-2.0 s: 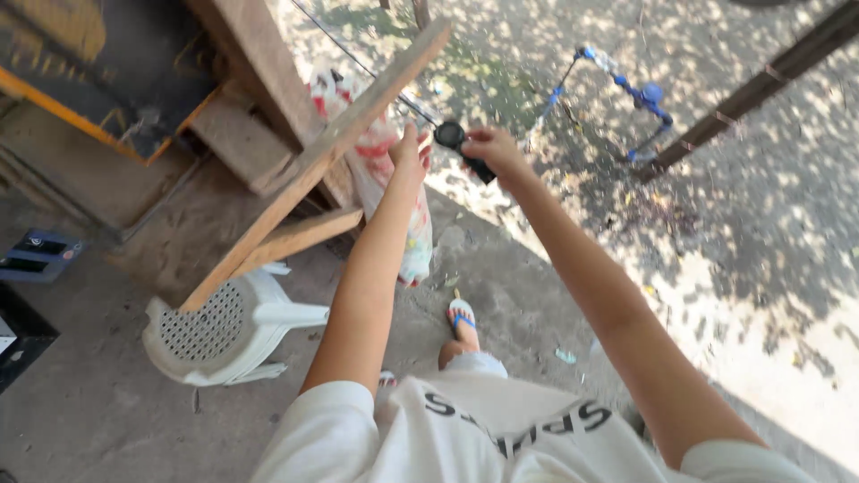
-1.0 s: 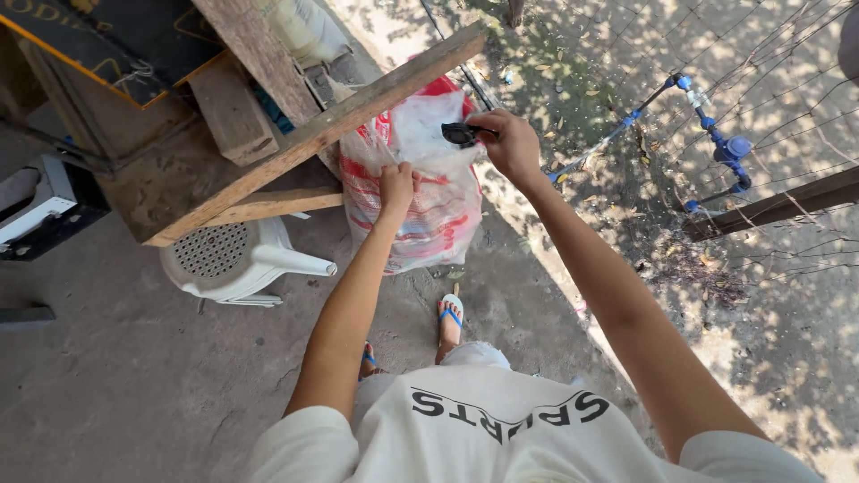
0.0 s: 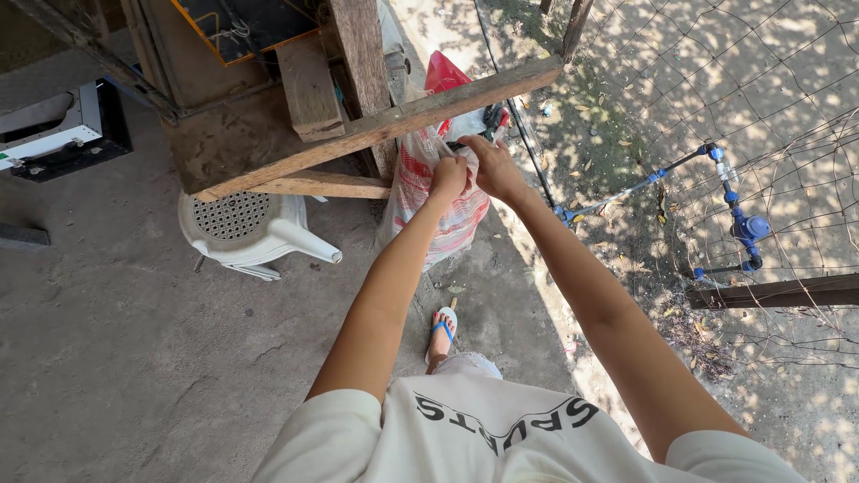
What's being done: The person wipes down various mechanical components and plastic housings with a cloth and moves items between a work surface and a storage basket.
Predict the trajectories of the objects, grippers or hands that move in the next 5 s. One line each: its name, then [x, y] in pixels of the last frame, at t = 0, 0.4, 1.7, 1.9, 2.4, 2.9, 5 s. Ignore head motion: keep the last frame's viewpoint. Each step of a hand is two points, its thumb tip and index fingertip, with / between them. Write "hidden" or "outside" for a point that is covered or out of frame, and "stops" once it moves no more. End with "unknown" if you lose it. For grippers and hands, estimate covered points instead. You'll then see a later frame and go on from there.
red and white plastic bag: [432, 188] [424, 194] [306, 203] [306, 203] hidden hidden hidden
left hand: [461, 156]/[469, 175] [453, 157]/[464, 172] outside outside outside outside unknown
right hand: [477, 169]/[459, 140] [475, 176]/[454, 148] outside outside outside outside outside

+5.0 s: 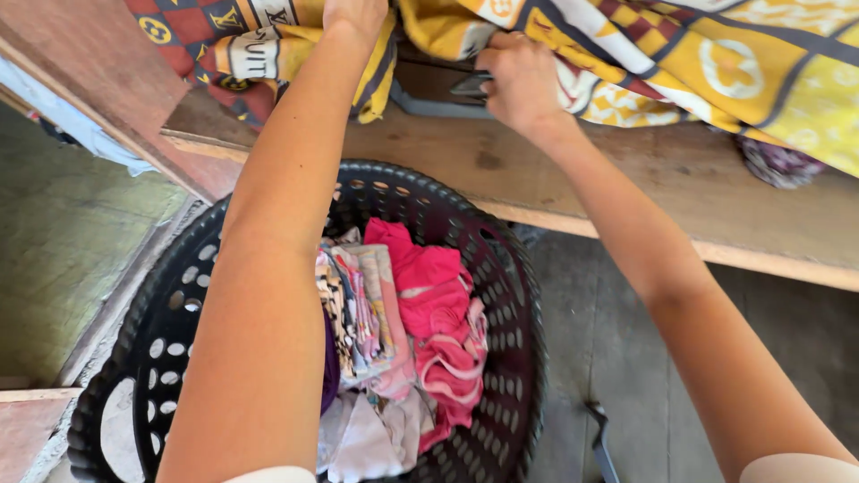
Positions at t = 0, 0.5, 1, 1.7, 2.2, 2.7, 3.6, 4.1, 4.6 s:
black side mirror with angled stem: [450, 99] [654, 203] [713, 257] [784, 323] [715, 325] [710, 393] [700, 477] outside [693, 476]
pink and gray patterned rag: [781, 161] hidden hidden [830, 172] outside outside outside outside outside
yellow patterned blanket: hidden [540, 94] outside outside outside hidden hidden hidden hidden
right hand: [490, 88]/[486, 73] [706, 187]/[708, 158] unknown

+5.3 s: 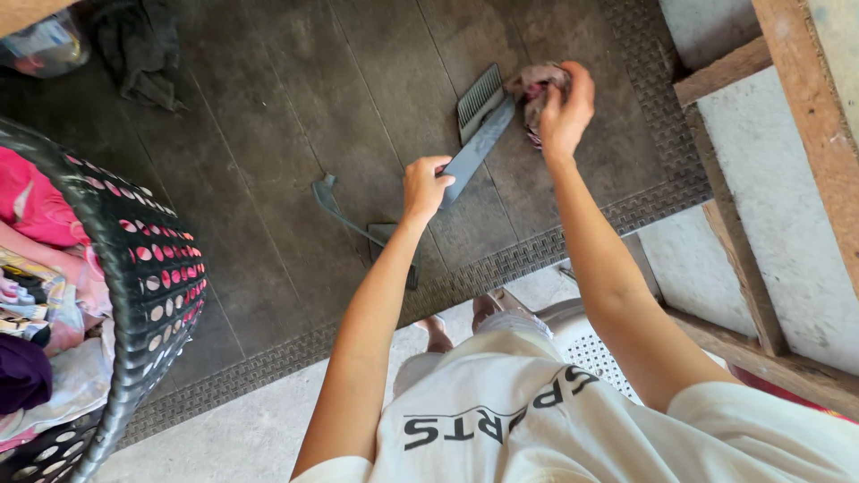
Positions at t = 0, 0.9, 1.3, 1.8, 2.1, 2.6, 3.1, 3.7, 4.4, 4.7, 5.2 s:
black side mirror with angled stem: [472, 145] [415, 109] [420, 130] [400, 117] [405, 116] [402, 146] [405, 144] [402, 134] [459, 140] [452, 161] [414, 165]
pink and gray patterned rag: [538, 99] [445, 152] [391, 66] [432, 151] [438, 158] [456, 139] [473, 163] [432, 100] [498, 90] [541, 75] [480, 229]
left hand: [452, 178]/[448, 156] [427, 159]/[424, 144] [425, 159]/[419, 146] [401, 140]/[392, 104] [410, 126]/[420, 121] [399, 168]/[400, 140] [398, 161]/[401, 130] [402, 159]/[395, 133] [461, 161]/[440, 135] [466, 158]/[440, 154] [401, 143]/[442, 142]
right hand: [552, 87]/[561, 66] [458, 182]/[441, 166] [399, 85]/[386, 71] [450, 171]/[428, 154] [457, 192]/[433, 178] [441, 196]/[451, 156] [460, 162]/[467, 147] [441, 114]/[447, 103] [499, 93]/[511, 72] [576, 36]/[562, 44] [467, 255]/[471, 236]

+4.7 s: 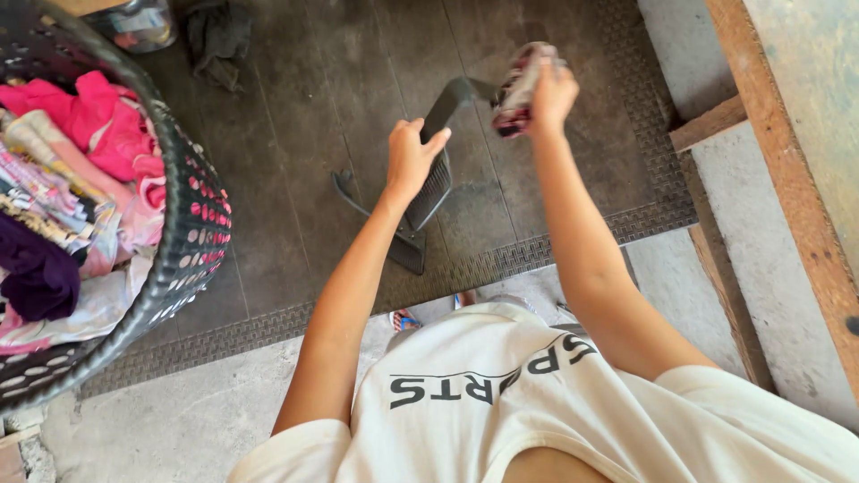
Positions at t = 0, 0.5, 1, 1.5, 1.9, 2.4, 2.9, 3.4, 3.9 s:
black side mirror with angled stem: [436, 141] [402, 134] [431, 155] [421, 151] [415, 171] [411, 177] [400, 160] [403, 168] [414, 152]
pink and gray patterned rag: [521, 89] [444, 173] [454, 128] [454, 89] [451, 69] [450, 73] [434, 159] [429, 132] [455, 186]
left hand: [447, 137]/[428, 136] [392, 111]/[427, 120] [416, 124]/[443, 151] [407, 122]/[441, 148] [410, 140]/[455, 157] [407, 140]/[450, 157] [388, 132]/[420, 153] [391, 138]/[422, 166] [394, 128]/[426, 145]
right hand: [547, 57]/[538, 65] [431, 196]/[436, 179] [437, 134]/[442, 118] [446, 100]/[453, 88] [450, 85]/[460, 68] [450, 55]/[459, 49] [423, 156]/[425, 140] [415, 128]/[416, 112] [431, 163]/[429, 155]

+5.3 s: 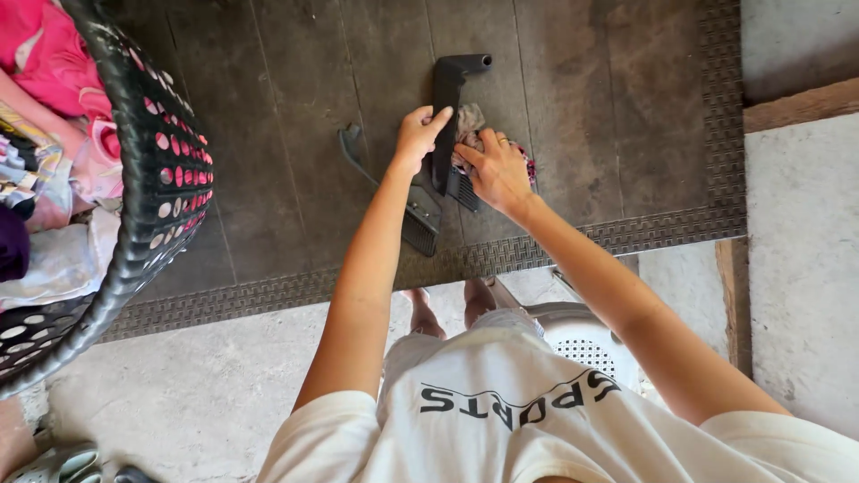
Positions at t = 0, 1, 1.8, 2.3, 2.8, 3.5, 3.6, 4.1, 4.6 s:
black side mirror with angled stem: [447, 131] [451, 140] [464, 141] [448, 127] [461, 121] [474, 99] [466, 107] [471, 96] [477, 98]
pink and gray patterned rag: [481, 138] [481, 143] [522, 185] [503, 175] [533, 171] [457, 129] [465, 116] [449, 133] [460, 110]
left hand: [443, 117]/[442, 120] [457, 121]/[449, 123] [440, 124]/[462, 94] [441, 122]/[447, 104] [448, 146]/[450, 106] [431, 154]/[435, 124] [431, 153]/[436, 119] [432, 150]/[438, 112] [431, 155]/[441, 123]
right hand: [472, 173]/[454, 150] [471, 164]/[470, 123] [514, 207]/[522, 166] [478, 177]/[475, 151] [546, 153]/[556, 140] [451, 145]/[451, 120] [473, 123]/[476, 110] [456, 150]/[459, 138] [459, 140]/[460, 128]

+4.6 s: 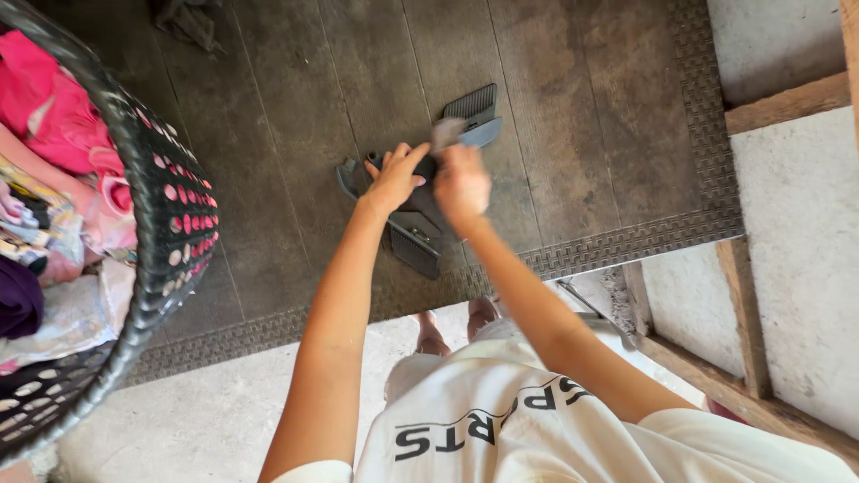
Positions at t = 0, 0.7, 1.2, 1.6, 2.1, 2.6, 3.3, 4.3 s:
black side mirror with angled stem: [463, 130] [438, 140] [430, 128] stops
black side mirror with angled stem: [408, 235] [408, 235] [408, 235] [393, 214] [389, 215] [394, 219] [382, 200] [381, 256]
pink and gray patterned rag: [447, 141] [461, 143] [444, 201] [424, 214] [457, 230] [464, 256] [399, 214] [409, 213]
left hand: [421, 183]/[429, 152] [404, 176]/[410, 150] [359, 172]/[338, 163] [381, 202]/[368, 200] [377, 193]/[369, 195] [378, 194]/[368, 195] [373, 219]/[372, 207] [367, 251]/[371, 234]
right hand: [447, 170]/[447, 159] [459, 136]/[459, 115] [435, 192]/[424, 179] [406, 195]/[408, 186] [408, 231]/[382, 215] [420, 262]/[401, 243] [389, 212]/[389, 198] [371, 170]/[376, 171]

